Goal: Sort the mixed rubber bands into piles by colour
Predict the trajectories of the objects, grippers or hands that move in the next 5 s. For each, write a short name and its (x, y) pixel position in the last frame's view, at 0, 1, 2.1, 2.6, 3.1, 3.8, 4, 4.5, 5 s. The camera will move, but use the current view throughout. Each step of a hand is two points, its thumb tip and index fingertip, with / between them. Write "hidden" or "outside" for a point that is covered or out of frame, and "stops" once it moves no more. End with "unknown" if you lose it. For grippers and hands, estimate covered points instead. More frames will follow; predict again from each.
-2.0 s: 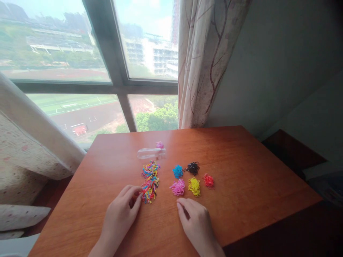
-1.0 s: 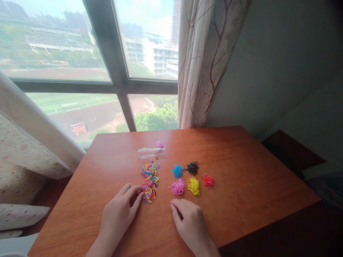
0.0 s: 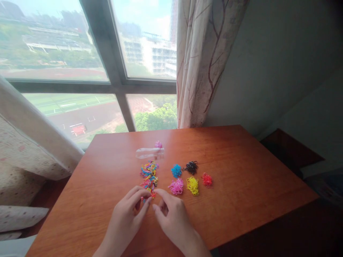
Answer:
red rubber band: (153, 195) (193, 204) (200, 199) (212, 182) (213, 184) hidden hidden hidden hidden
black rubber band: (150, 197) (207, 174) (198, 165) hidden hidden hidden hidden hidden hidden
left hand: (150, 198)/(152, 201) (206, 177)/(207, 178) (198, 174)/(199, 177) (143, 193)/(144, 193) (135, 196)/(137, 196) (138, 198)/(141, 197) (139, 199)/(143, 195) (140, 199)/(143, 197) (141, 202)/(145, 197)
right hand: (156, 207)/(152, 193) (196, 208)/(190, 207) (202, 201)/(199, 201) (216, 184)/(214, 185) (218, 185)/(215, 185) (187, 197)/(181, 199) (163, 206)/(157, 205) (155, 199)/(153, 197) (156, 199)/(154, 201)

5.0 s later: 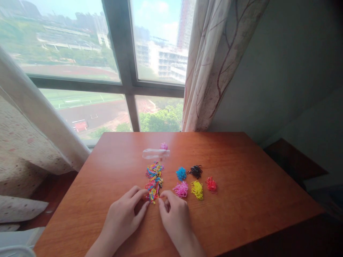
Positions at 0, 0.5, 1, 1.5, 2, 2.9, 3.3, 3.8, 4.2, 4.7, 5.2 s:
red rubber band: (159, 196) (200, 196) (217, 188) (217, 187) hidden hidden hidden hidden hidden hidden hidden
pink rubber band: hidden hidden hidden hidden hidden hidden (158, 199) (157, 200) (157, 200) (165, 204) (169, 207)
black rubber band: hidden hidden hidden hidden hidden hidden hidden hidden (154, 197) (156, 193) (208, 179)
left hand: (147, 202)/(150, 197) (144, 201)/(151, 194) (143, 197)/(147, 195) (143, 196)/(144, 198) (143, 197)/(144, 199) (152, 198)/(154, 199) (153, 201)/(157, 204) (152, 203)/(158, 203) (152, 202)/(156, 203) (153, 196)/(154, 199) (206, 183)/(206, 184)
right hand: (162, 200)/(159, 201) (202, 198)/(200, 199) (222, 190)/(222, 191) (220, 189)/(220, 190) (177, 207)/(173, 209) (170, 211)/(165, 205) (163, 204)/(158, 202) (162, 206)/(156, 201) (163, 204)/(159, 207) (170, 207)/(166, 211) (180, 215)/(176, 220)

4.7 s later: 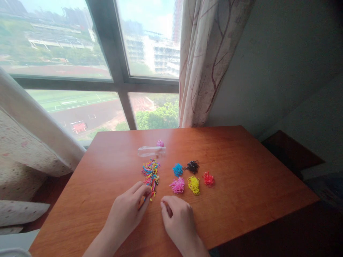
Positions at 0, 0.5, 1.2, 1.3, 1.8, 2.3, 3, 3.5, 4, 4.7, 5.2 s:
pink rubber band: (161, 201) (165, 204) (169, 208) (171, 206) (183, 188) (180, 185) hidden hidden hidden hidden hidden
black rubber band: (151, 191) (203, 174) hidden hidden hidden hidden hidden hidden hidden hidden hidden
blue rubber band: hidden hidden hidden hidden hidden hidden hidden (143, 196) (144, 192) (177, 166) hidden
left hand: (148, 194)/(150, 196) (201, 178)/(201, 179) (187, 178)/(190, 176) (171, 178)/(174, 179) (135, 191)/(137, 191) (135, 192)/(139, 191) (137, 194)/(141, 194) (141, 199)/(143, 201) (142, 196)/(144, 198) (175, 167)/(175, 170) (154, 173)/(156, 174)
right hand: (166, 203)/(162, 208) (176, 211)/(172, 216) (176, 209)/(172, 216) (177, 209)/(172, 212) (187, 191)/(183, 190) (184, 189)/(181, 185) (161, 206)/(156, 208) (156, 201)/(151, 204) (158, 203)/(151, 204) stops

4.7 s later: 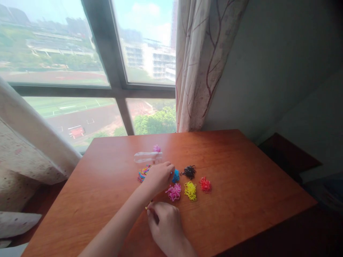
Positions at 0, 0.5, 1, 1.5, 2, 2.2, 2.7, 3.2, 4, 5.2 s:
blue rubber band: hidden hidden hidden (145, 202) (146, 203) (152, 195) (174, 177) (175, 176) hidden hidden
left hand: (171, 173)/(171, 176) (150, 180)/(152, 181) (136, 192)/(138, 193) (137, 195)/(140, 195) (137, 194)/(139, 195) (138, 194)/(140, 195) (139, 195)/(141, 196) (139, 196)/(142, 196) (139, 196)/(142, 198) (133, 202)/(137, 204)
right hand: (153, 213)/(147, 214) (154, 211)/(148, 213) (151, 207)/(146, 207) (149, 206)/(147, 208) (149, 207)/(146, 210) (155, 199)/(153, 204) (178, 176)/(177, 180) (178, 176)/(178, 179) (171, 183)/(166, 185) (150, 200)/(148, 201)

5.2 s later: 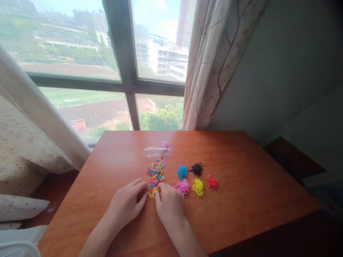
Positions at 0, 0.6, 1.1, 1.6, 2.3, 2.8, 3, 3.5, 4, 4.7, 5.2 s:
yellow rubber band: (156, 189) (158, 191) (186, 192) (201, 193) (199, 190) hidden hidden hidden hidden hidden hidden
yellow rubber band: hidden hidden hidden hidden (154, 188) (170, 192) (191, 193) (202, 182) hidden hidden hidden
yellow rubber band: hidden hidden hidden hidden hidden hidden hidden hidden hidden (195, 196) (203, 199)
left hand: (144, 193)/(147, 195) (146, 194)/(149, 197) (146, 191)/(149, 193) (147, 192)/(151, 193) (149, 191)/(152, 193) (162, 192)/(165, 197) (184, 192)/(187, 196) (197, 189)/(199, 193) (192, 185)/(192, 189) (148, 191)/(149, 193) (147, 193)/(148, 193)
right hand: (159, 192)/(157, 193) (161, 193)/(158, 193) (189, 196)/(185, 196) (205, 197)/(202, 197) (199, 200)/(196, 198) (188, 210)/(184, 210) (190, 214)/(185, 218) (190, 214)/(185, 217) (190, 213)/(186, 219) (202, 206)/(196, 200) (207, 210)/(202, 205)

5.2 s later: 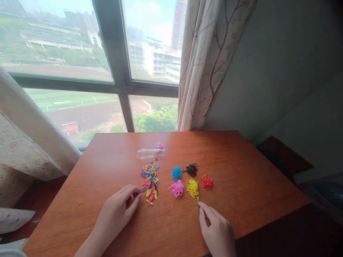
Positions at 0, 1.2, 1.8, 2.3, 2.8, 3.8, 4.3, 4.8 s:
yellow rubber band: hidden (149, 202) (186, 195) (200, 194) (199, 194) (198, 194) hidden hidden
red rubber band: hidden hidden hidden hidden hidden (148, 196) (173, 186) (209, 176)
left hand: (140, 196)/(142, 196) (140, 199)/(144, 202) (141, 199)/(145, 201) (142, 198)/(145, 199) (141, 199)/(145, 201) (144, 199)/(147, 200) (168, 185)/(170, 190) (206, 176)/(206, 178)
right hand: (202, 210)/(197, 206) (155, 205)/(151, 207) (191, 201)/(189, 201) (203, 194)/(201, 198) (202, 196)/(199, 198) (166, 213)/(162, 219) (167, 213)/(164, 221) (167, 215)/(165, 221)

